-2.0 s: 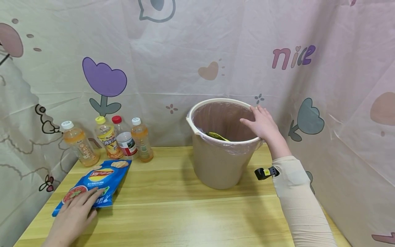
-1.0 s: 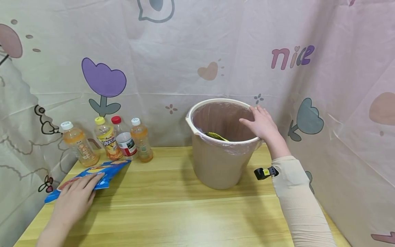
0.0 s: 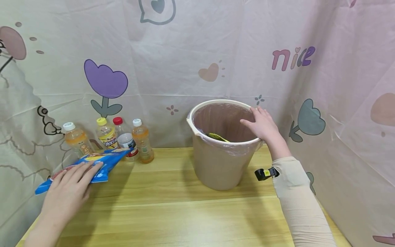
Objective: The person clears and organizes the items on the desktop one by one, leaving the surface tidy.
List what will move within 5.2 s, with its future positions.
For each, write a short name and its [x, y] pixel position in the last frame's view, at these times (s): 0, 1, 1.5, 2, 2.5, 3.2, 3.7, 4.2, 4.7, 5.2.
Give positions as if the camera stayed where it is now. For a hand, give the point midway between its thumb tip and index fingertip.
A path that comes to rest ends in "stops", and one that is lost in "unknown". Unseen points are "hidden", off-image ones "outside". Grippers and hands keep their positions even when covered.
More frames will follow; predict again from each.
blue Lay's chip bag: [86, 165] [76, 146] [84, 132] [103, 121] [122, 116] [153, 116] [172, 119] [185, 122] [191, 123] [197, 125]
left hand: [90, 175] [77, 159] [86, 146] [103, 137] [122, 129] [145, 127] [155, 128] [169, 131] [176, 132] [181, 131]

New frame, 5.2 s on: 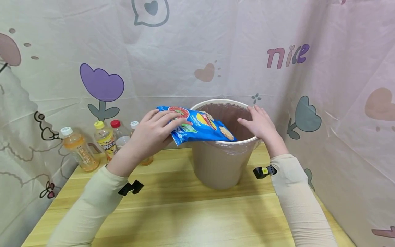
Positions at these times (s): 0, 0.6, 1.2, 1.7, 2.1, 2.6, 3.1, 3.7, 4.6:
blue Lay's chip bag: [194, 125] [197, 124] [217, 135] stops
left hand: [179, 132] [181, 126] [179, 125] [173, 131] [166, 137] [158, 141] [140, 140] [129, 136] [131, 133]

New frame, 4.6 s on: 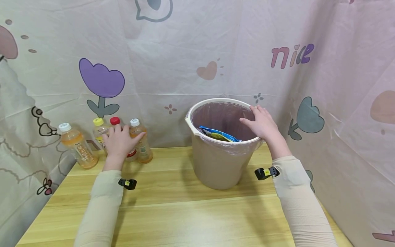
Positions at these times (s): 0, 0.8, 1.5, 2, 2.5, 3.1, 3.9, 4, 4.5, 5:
white-capped orange drink bottle: [141, 143] [141, 143] [142, 144] [142, 147] [143, 149] [149, 145] [156, 136] [157, 134] [156, 122] [160, 111]
left hand: [131, 130] [132, 130] [133, 133] [133, 139] [134, 141] [139, 139] [141, 133] [141, 131] [139, 119] [145, 109]

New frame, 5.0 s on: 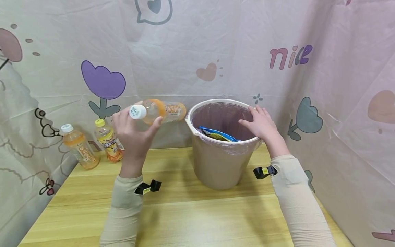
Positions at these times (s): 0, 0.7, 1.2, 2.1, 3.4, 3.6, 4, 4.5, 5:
white-capped orange drink bottle: [160, 111] [185, 111] [198, 118] [207, 123] [228, 140] stops
left hand: [146, 109] [177, 114] [192, 123] [203, 125] [207, 134] [204, 134] [194, 134] [175, 136] [155, 138]

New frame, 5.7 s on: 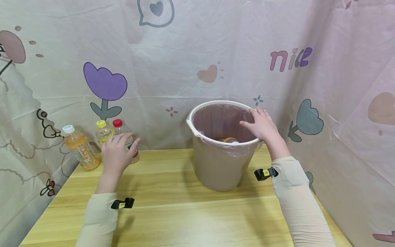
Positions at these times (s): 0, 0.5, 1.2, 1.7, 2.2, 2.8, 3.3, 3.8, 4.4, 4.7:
red-capped clear water bottle: [126, 141] [126, 141] [126, 141] [126, 141] [126, 141] [129, 143] [131, 144] [135, 144] [141, 142] [144, 138]
left hand: [130, 138] [118, 135] [111, 131] [112, 130] [114, 131] [119, 132] [122, 133] [126, 133] [132, 133] [135, 131]

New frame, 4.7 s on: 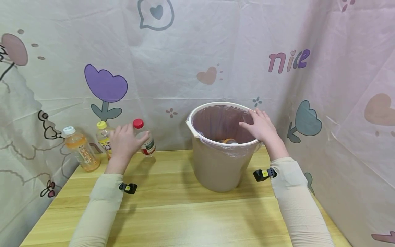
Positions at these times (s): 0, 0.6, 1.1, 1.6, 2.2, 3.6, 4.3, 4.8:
red-capped clear water bottle: [144, 139] [153, 134] [159, 126] [168, 120] [171, 111] [203, 117] [213, 128] [219, 132]
left hand: [135, 132] [143, 127] [150, 121] [159, 115] [162, 105] [196, 117] [205, 126] [209, 131]

